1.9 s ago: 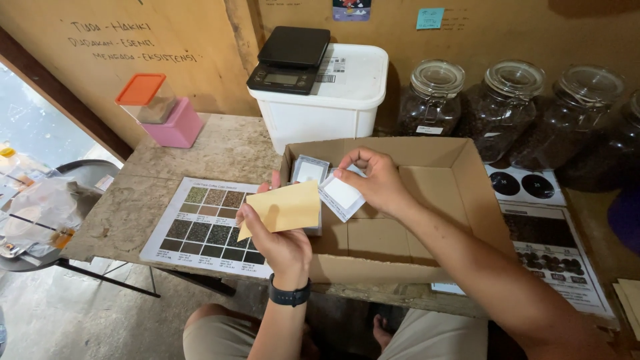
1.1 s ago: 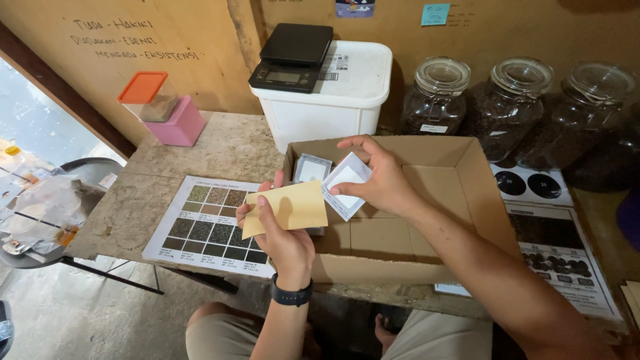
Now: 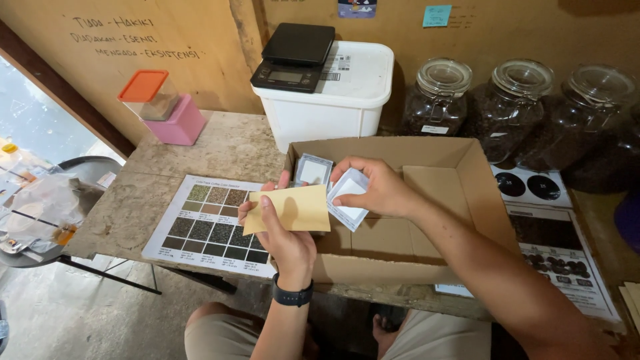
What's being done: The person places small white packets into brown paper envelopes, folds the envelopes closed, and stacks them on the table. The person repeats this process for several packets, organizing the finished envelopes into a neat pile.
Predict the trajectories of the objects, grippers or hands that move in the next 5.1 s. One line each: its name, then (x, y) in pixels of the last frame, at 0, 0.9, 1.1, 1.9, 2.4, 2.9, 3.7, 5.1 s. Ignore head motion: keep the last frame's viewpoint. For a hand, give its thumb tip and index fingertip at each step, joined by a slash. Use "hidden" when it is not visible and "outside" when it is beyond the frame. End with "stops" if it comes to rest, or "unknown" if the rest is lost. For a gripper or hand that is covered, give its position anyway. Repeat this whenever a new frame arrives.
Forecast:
brown paper envelope: (288, 210) (291, 210) (292, 208) (295, 205) (295, 207) (295, 208) (299, 182) (287, 195)
small white packet: (349, 198) (350, 197) (350, 194) (350, 191) (351, 198) (351, 200) (355, 186) (336, 206)
left hand: (258, 202)/(249, 208) (273, 199)/(252, 207) (273, 200)/(253, 207) (281, 197)/(257, 203) (280, 197)/(257, 202) (284, 195)/(256, 197) (304, 185)/(251, 191) (270, 200)/(262, 179)
right hand: (334, 205)/(333, 182) (334, 203)/(335, 178) (334, 196)/(338, 172) (332, 198)/(336, 169) (333, 206)/(330, 179) (335, 208)/(329, 179) (340, 189)/(338, 167) (330, 205)/(330, 207)

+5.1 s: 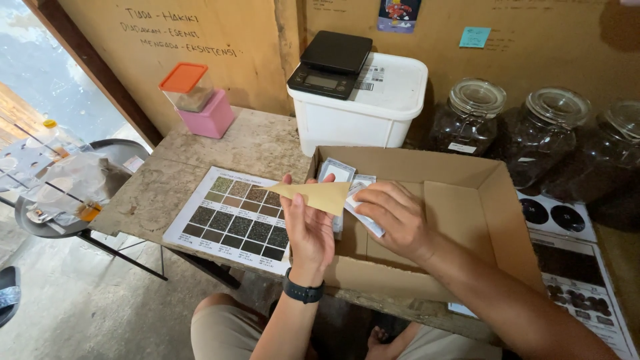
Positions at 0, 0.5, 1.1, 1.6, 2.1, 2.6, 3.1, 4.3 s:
brown paper envelope: (312, 195) (310, 194) (307, 191) (303, 192) (340, 169) (343, 164) (341, 167) (343, 190)
small white packet: (364, 210) (364, 210) (366, 209) (361, 237) stops
left hand: (296, 197)/(289, 177) (301, 198)/(289, 177) (321, 190)/(296, 172) (299, 190)/(306, 181) (352, 190)/(336, 175) (352, 191)/(344, 186) (347, 190)/(344, 183) (340, 197)/(341, 199)
right hand: (356, 209)/(356, 210) (358, 206)/(358, 207) (352, 202)/(355, 208) (347, 209)/(348, 187) (375, 173)/(370, 172) (357, 194)/(357, 195) (353, 201)/(352, 190) (360, 193)/(357, 190)

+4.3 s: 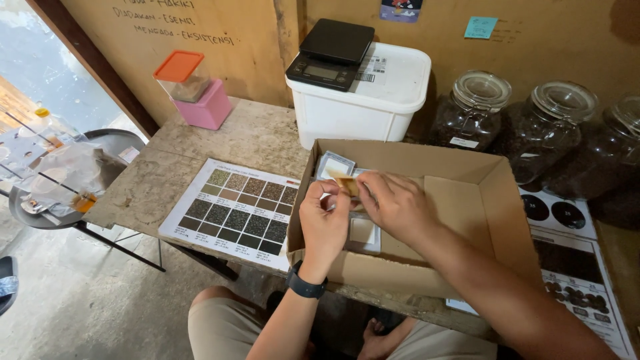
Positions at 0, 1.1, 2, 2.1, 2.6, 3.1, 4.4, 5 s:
brown paper envelope: (345, 184) (312, 189) (315, 202) (315, 201) (322, 193) (315, 194) (302, 192) (307, 193)
small white packet: (363, 233) (363, 233) (359, 231) (358, 231) (356, 229) (358, 238) (373, 184) (377, 182)
left hand: (342, 192)/(343, 193) (306, 179)/(287, 172) (317, 190)/(279, 168) (313, 190)/(278, 167) (318, 193)/(283, 161) (297, 184)/(284, 164) (286, 190)/(260, 180) (305, 190)/(264, 179)
right hand: (362, 187)/(359, 185) (350, 205)/(347, 205) (351, 234)/(352, 231) (345, 231)/(349, 230) (333, 242)/(346, 230) (358, 220)/(346, 210) (372, 181)/(367, 168) (379, 175)/(371, 158)

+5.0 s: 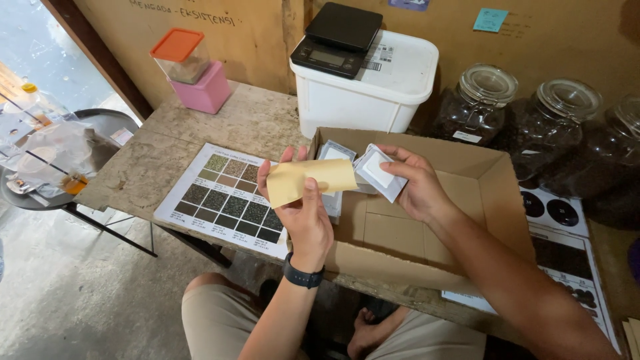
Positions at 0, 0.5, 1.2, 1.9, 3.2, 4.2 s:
brown paper envelope: (311, 180) (321, 186) (324, 188) (321, 189) (321, 156) (324, 161)
small white packet: (380, 172) (379, 196) (380, 201) (376, 191) (379, 168) (384, 169)
left hand: (309, 177)/(267, 164) (330, 182)/(280, 162) (338, 182)/(282, 158) (334, 180)/(280, 162) (354, 168)/(348, 157) (368, 175)/(357, 156)
right hand: (383, 165)/(375, 148) (369, 173)/(366, 173) (363, 183)/(366, 174) (365, 180)/(368, 156) (371, 165)/(381, 148) (371, 163)/(379, 148)

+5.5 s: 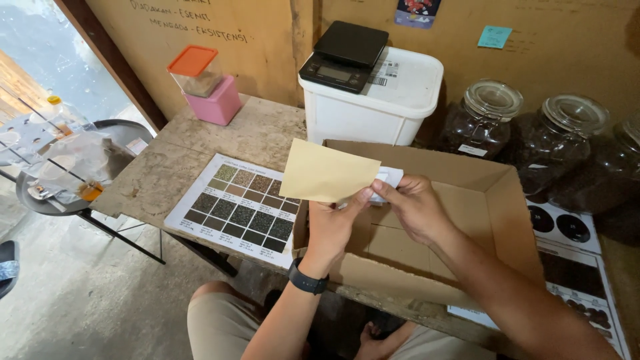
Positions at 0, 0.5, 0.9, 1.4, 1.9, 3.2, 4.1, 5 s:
brown paper envelope: (328, 173) (311, 190) (313, 193) (308, 201) (314, 199) (331, 206) (342, 202) (372, 175)
small white packet: (385, 183) (352, 209) (351, 212) (345, 219) (345, 223) hidden hidden hidden
left hand: (373, 188)/(358, 167) (302, 174)/(325, 169) (303, 172)/(329, 168) (277, 181)/(306, 172) (299, 178)/(326, 171) (331, 190)/(318, 161) (352, 190)/(324, 162) (365, 193)/(359, 174)
right hand: (369, 182)/(367, 176) (358, 202)/(342, 198) (361, 200)/(349, 208) (355, 212)/(340, 214) (355, 213)/(347, 210) (363, 207)/(343, 201) (360, 196)/(359, 199) (413, 160)/(396, 186)

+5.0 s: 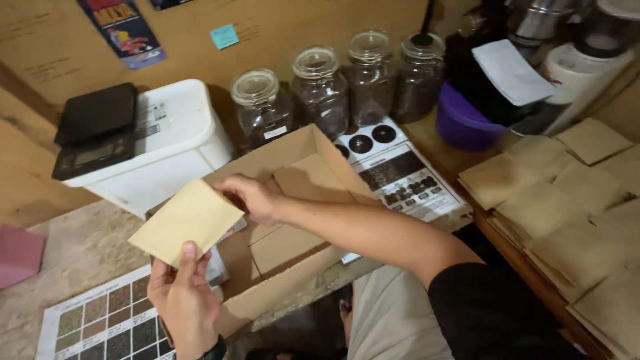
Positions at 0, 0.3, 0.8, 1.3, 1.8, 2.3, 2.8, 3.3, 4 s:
brown paper envelope: (188, 223) (189, 229) (219, 239) (238, 239) (246, 238) (249, 232) (256, 208) (254, 211) (265, 203)
left hand: (189, 244)/(177, 230) (193, 242)/(180, 231) (216, 245)/(210, 237) (236, 251)/(229, 237) (246, 254)/(240, 240) (249, 253)/(247, 267) (250, 250)/(252, 259) (257, 249)/(255, 260) (255, 251)/(261, 248)
right hand: (215, 183)/(218, 214) (199, 219)/(203, 212) (239, 228)/(239, 227) (258, 237)/(249, 228) (262, 243)/(267, 247) (262, 247)/(259, 233) (274, 218)/(268, 214) (273, 220)/(268, 218) (277, 211)/(270, 205)

